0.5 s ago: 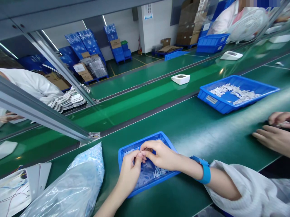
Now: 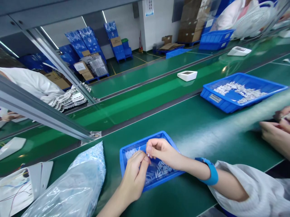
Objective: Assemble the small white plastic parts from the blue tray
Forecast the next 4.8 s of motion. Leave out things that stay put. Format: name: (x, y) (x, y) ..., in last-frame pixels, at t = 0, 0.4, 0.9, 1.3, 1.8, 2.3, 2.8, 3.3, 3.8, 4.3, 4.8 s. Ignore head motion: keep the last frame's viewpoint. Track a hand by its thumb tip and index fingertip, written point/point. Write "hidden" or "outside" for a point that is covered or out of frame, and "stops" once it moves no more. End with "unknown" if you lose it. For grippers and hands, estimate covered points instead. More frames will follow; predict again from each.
right hand: (145, 148)/(150, 155) (148, 148)/(153, 155) (148, 151)/(154, 159) (147, 154)/(157, 161) (148, 149)/(152, 155) (148, 148)/(154, 162) (147, 153)/(154, 163) (149, 150)/(154, 161) (150, 155)/(156, 166) (149, 150)/(149, 157) (146, 154)/(149, 161)

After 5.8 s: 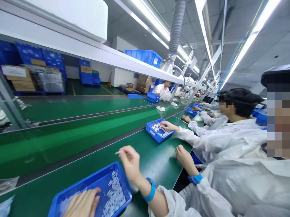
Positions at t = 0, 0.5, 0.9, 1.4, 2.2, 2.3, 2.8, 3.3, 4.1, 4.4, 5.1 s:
small white plastic part: (118, 153) (142, 139) (142, 139) (142, 139) hidden hidden hidden hidden hidden hidden hidden
right hand: (113, 156)/(111, 158) (140, 163)/(141, 157) (117, 186)/(116, 190) (98, 190)/(99, 173) outside/(71, 197) outside/(71, 198) (96, 199)/(80, 194) (108, 184)/(109, 192) (107, 186)/(103, 194) (106, 179)/(100, 188) (95, 182)/(92, 178)

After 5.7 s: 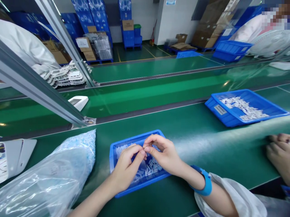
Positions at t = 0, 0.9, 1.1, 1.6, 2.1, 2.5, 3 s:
small white plastic part: (144, 149) (148, 156) (148, 155) (148, 154) (148, 155) (149, 156) (146, 152)
left hand: (145, 150)/(146, 159) (145, 159)/(148, 164) (145, 159)/(149, 164) (146, 159)/(150, 166) (147, 161)/(150, 168) (147, 161)/(151, 167) (144, 154)/(147, 160)
right hand: (144, 147)/(144, 146) (149, 154)/(158, 155) (149, 154)/(160, 155) (148, 151)/(164, 157) (149, 151)/(166, 162) (151, 155)/(166, 165) (148, 149)/(155, 158)

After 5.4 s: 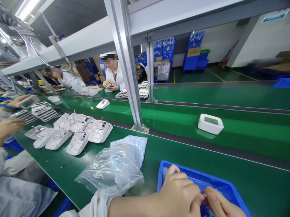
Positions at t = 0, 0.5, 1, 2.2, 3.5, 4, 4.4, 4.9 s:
small white plastic part: (203, 195) (208, 199) (205, 196) (219, 206) (224, 202) (235, 190) outside outside
left hand: (198, 200)/(193, 203) (206, 199)/(200, 205) (202, 200)/(200, 213) (202, 197)/(213, 211) (200, 193)/(210, 203) (200, 187)/(209, 190) (191, 182)/(199, 186) (182, 198)/(187, 204)

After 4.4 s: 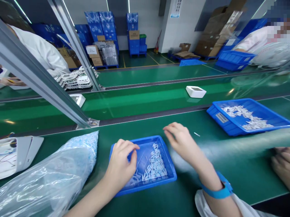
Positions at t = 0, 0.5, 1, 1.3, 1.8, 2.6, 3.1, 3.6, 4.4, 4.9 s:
small white plastic part: hidden hidden hidden hidden (145, 156) (145, 159) (144, 160) (145, 159) (143, 166) (142, 163)
left hand: (134, 151)/(140, 150) (133, 166)/(137, 168) (133, 156)/(139, 157) (134, 151)/(139, 152) (136, 149)/(137, 153) (140, 158)/(142, 163) (138, 158)/(144, 164) (137, 160)/(142, 165) (138, 164)/(147, 169) (138, 163)/(145, 166)
right hand: (167, 132)/(163, 133) (147, 155)/(147, 159) (146, 155)/(143, 158) (143, 178)/(143, 175) (146, 156)/(147, 160) (149, 158)/(150, 165) (153, 163)/(148, 171) (149, 162)/(145, 162) (147, 163)/(145, 173) (145, 160)/(145, 170)

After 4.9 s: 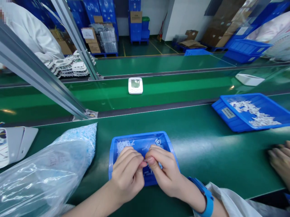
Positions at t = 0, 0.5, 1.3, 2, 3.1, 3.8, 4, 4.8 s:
small white plastic part: (145, 160) (147, 158) (146, 158) (146, 153) hidden hidden hidden hidden
small white plastic part: hidden hidden hidden hidden hidden (144, 152) (146, 153) (149, 158)
left hand: (140, 159)/(148, 163) (142, 159)/(149, 161) (140, 157)/(148, 162) (141, 153)/(148, 158) (141, 146)/(145, 150) (143, 150)/(142, 151) (146, 151)/(147, 151) (144, 155)/(144, 167)
right hand: (149, 157)/(148, 168) (151, 156)/(148, 162) (148, 154)/(147, 163) (144, 149)/(147, 160) (155, 144)/(148, 149) (147, 152)/(143, 155) (148, 151)/(145, 157) (152, 154)/(151, 160)

